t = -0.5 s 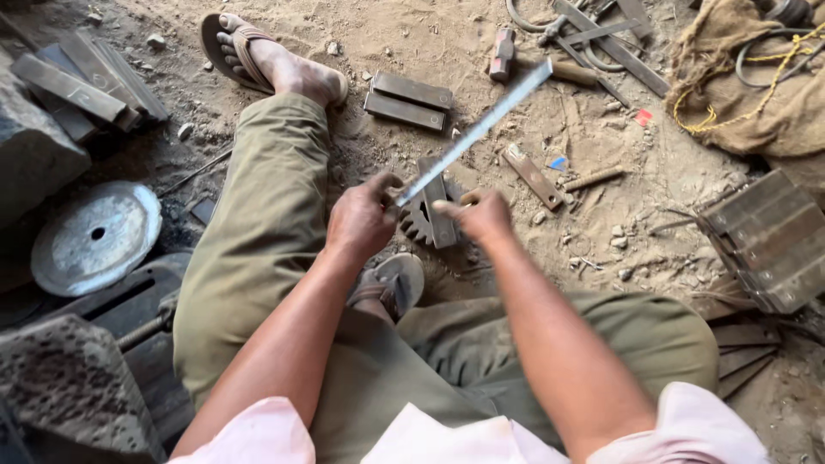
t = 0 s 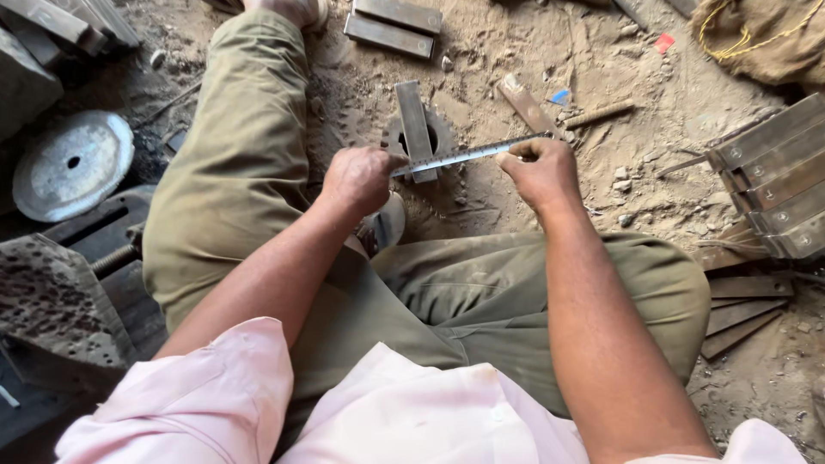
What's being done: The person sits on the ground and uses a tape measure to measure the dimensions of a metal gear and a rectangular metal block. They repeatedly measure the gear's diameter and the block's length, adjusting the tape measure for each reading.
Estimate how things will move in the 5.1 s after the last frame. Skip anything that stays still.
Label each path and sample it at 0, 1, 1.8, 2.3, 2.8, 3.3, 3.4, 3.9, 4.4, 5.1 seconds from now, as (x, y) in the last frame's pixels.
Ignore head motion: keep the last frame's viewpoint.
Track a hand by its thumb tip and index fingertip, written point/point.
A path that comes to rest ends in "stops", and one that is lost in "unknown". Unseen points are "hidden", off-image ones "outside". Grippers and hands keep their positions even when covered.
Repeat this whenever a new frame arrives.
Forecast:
small white chalk stick: hidden hidden (440, 166) (431, 161) (433, 158) (456, 147) (457, 147) (457, 144) (457, 144) (476, 137)
right hand: (503, 162)/(510, 158) (482, 155)/(475, 148) (441, 173)/(445, 171) (431, 166)/(434, 164) (437, 166)/(441, 165) (460, 154)/(462, 153) (461, 153)/(462, 151) (462, 153)/(463, 150) (459, 147)/(462, 149) (470, 145)/(472, 131)

